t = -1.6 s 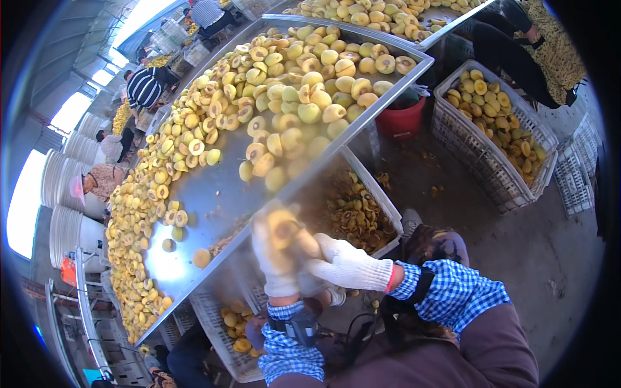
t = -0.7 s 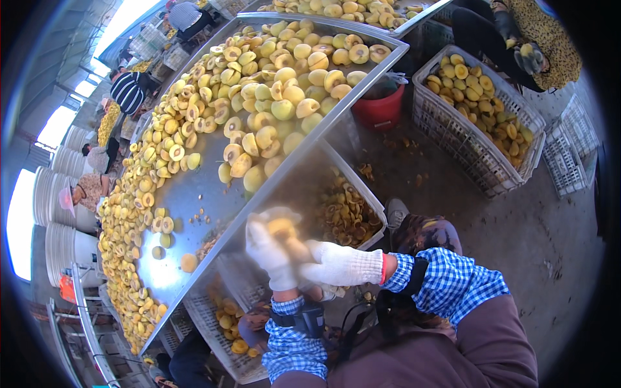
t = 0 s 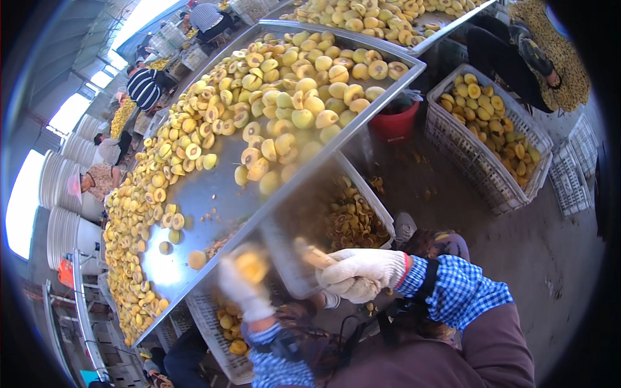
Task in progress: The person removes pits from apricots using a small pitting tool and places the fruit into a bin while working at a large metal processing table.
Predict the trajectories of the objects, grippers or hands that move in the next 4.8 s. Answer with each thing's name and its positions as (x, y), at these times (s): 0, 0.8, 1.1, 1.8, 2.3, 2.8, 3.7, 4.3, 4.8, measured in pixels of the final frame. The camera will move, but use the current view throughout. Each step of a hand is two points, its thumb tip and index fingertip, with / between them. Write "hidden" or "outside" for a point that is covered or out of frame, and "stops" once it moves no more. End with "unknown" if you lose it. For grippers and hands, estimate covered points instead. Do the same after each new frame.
wooden-handled pitting tool: (318, 258) (340, 225) (326, 218) (314, 240) (313, 245) (309, 253) (312, 256) (308, 262) (308, 265)
yellow apricot half: hidden (262, 172) (263, 181) (299, 223) (300, 225) (297, 232) (300, 236) (298, 246) (269, 249)
left hand: (214, 257)/(234, 250) (265, 170)/(258, 164) (261, 178)/(252, 167) (264, 210)/(293, 201) (268, 213)/(290, 206) (259, 218)/(293, 209) (263, 215)/(298, 215) (269, 216)/(301, 225) (242, 229)/(263, 236)
right hand: (321, 276)/(340, 279) (337, 251)/(345, 251) (321, 242)/(326, 243) (317, 259)/(320, 246) (315, 266)/(320, 258) (314, 270)/(316, 264) (315, 279)/(313, 284) (312, 285)/(321, 292) (316, 279)/(326, 281)

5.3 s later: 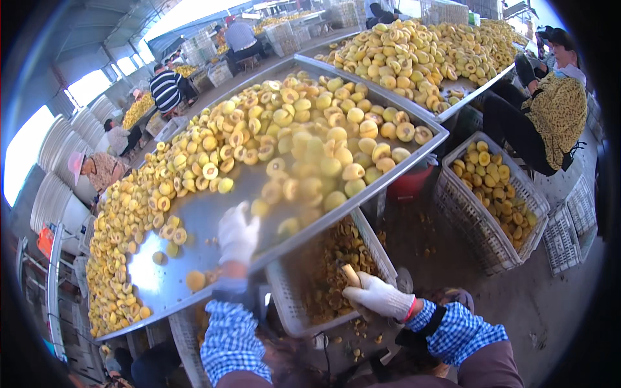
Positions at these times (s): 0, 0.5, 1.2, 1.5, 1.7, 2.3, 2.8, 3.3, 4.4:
wooden-handled pitting tool: (351, 276) (351, 265) (346, 266) (356, 254) (345, 276) (334, 290) stops
yellow apricot half: hidden (261, 199) (334, 262) (323, 274) (310, 275) (319, 275) (322, 272) (321, 271) (327, 273)
left hand: (254, 219)/(245, 206) (267, 203)/(259, 190) (321, 270)/(329, 254) (307, 262)/(320, 251) (285, 259)/(311, 252) (299, 255)/(318, 256) (309, 253)/(321, 258) (307, 254)/(322, 256) (302, 249)/(331, 258)
right hand: (346, 294)/(349, 289) (346, 280)/(350, 276) (339, 277)/(343, 257) (344, 274)/(356, 258) (342, 291)/(350, 274) (331, 306)/(339, 299) (334, 309)/(333, 311) (333, 311)/(328, 313) (330, 312)/(327, 309)

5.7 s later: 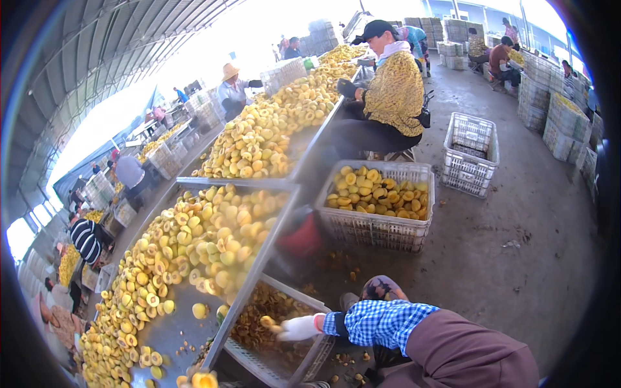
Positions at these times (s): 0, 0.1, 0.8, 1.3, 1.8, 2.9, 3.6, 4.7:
wooden-handled pitting tool: (274, 327) (273, 324) (266, 299) (281, 281) (271, 292) (273, 294) (274, 299) (277, 324)
yellow apricot half: hidden hidden hidden (212, 255) (211, 253) (256, 286) (258, 290) outside
left hand: (186, 382)/(192, 369) outside (205, 284)/(200, 279) (220, 260)/(214, 255) (222, 253)/(210, 250) (232, 282)/(244, 274) (230, 283)/(253, 275) (188, 383)/(208, 379)
right hand: (283, 339)/(287, 339) (310, 338)/(308, 336) (268, 309)/(276, 302) (279, 291)/(285, 289) (270, 302)/(277, 298) (275, 306)/(282, 297) (277, 311)/(283, 303) (280, 335)/(290, 337)

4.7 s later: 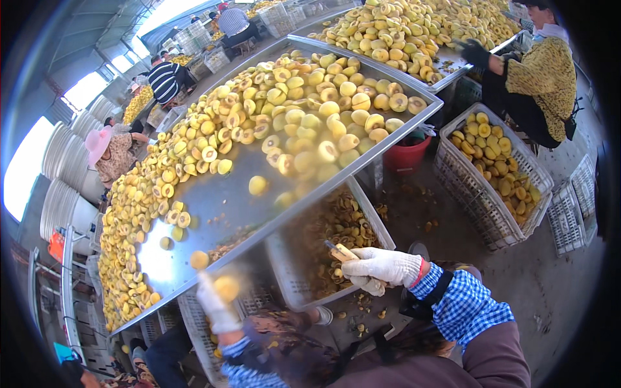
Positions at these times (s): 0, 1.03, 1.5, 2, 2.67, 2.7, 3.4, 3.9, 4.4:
wooden-handled pitting tool: (343, 254) (358, 229) (341, 234) (346, 244) (348, 246) (348, 246) (360, 236) (356, 230) (362, 225)
yellow apricot half: (258, 185) (274, 189) (327, 217) (329, 225) hidden hidden hidden hidden hidden
left hand: (203, 269)/(227, 270) (246, 179)/(274, 171) (300, 198)/(328, 197) (304, 198)/(342, 206) (203, 266)/(204, 266) (206, 261)/(201, 261) (283, 189)/(267, 186) (277, 182)/(268, 181) (263, 175)/(270, 174)
right hand: (341, 270)/(348, 276) (348, 250)/(351, 248) (338, 254)/(346, 244) (342, 262)/(346, 256) (345, 264)/(358, 271) (345, 265)/(358, 271) (359, 257)/(365, 261) (350, 248)/(358, 252) (354, 246)/(356, 246)

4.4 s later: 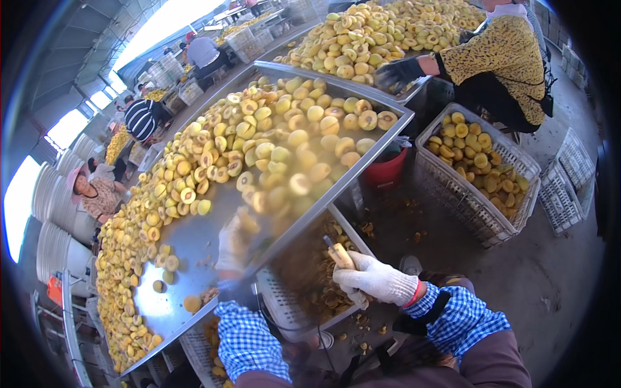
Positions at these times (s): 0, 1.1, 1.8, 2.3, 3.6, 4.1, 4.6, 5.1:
wooden-handled pitting tool: (341, 256) (331, 262) (331, 274) (324, 304) (319, 274) (322, 274) (318, 283) (321, 290)
yellow apricot half: (246, 227) (320, 244) (321, 253) (278, 271) hidden hidden hidden hidden
greenish-yellow apricot half: hidden hidden hidden hidden (293, 265) (304, 263) (305, 266) (310, 274)
left hand: (237, 214)/(245, 211) (290, 229)/(313, 225) (293, 231)/(318, 231) (253, 253)/(269, 257) (264, 251)/(291, 246) (274, 253)/(301, 246) (275, 252)/(302, 249) (281, 247)/(317, 252)
right hand: (334, 279)/(338, 278) (333, 282)/(339, 269) (333, 295)/(333, 298) (335, 314)/(330, 321) (321, 295)/(327, 277) (324, 292)/(330, 281) (320, 302)/(324, 299) (324, 310)/(327, 311)

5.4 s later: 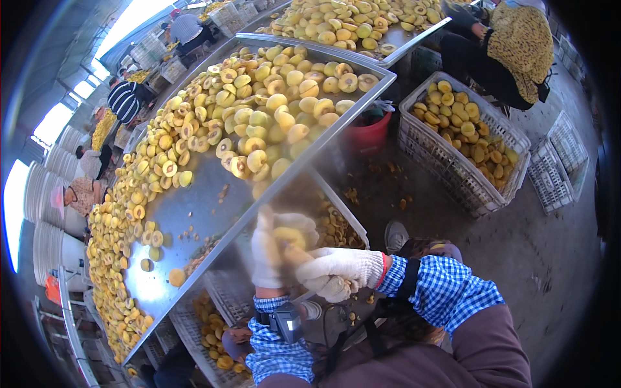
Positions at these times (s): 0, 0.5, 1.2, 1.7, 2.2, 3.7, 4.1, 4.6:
wooden-handled pitting tool: (298, 257) (303, 257) (321, 228) (308, 213) (314, 216) (317, 212) (324, 211) (320, 219)
greenish-yellow apricot half: (288, 240) (212, 288) hidden hidden hidden hidden hidden hidden
yellow apricot half: hidden hidden (233, 167) (286, 198) (298, 200) (298, 198) (308, 193) (308, 201)
left hand: (259, 208)/(298, 222) (189, 274)/(202, 273) (235, 164)/(231, 158) (259, 190)/(283, 175) (268, 186)/(293, 184) (265, 183)/(295, 174) (277, 183)/(301, 172) (279, 190)/(301, 181)
right hand: (302, 270)/(304, 280) (300, 280)/(313, 280) (315, 248)/(321, 249) (303, 233)/(312, 224) (313, 235)/(319, 228) (313, 237)/(310, 239) (322, 235)/(325, 244) (319, 242)/(320, 242)

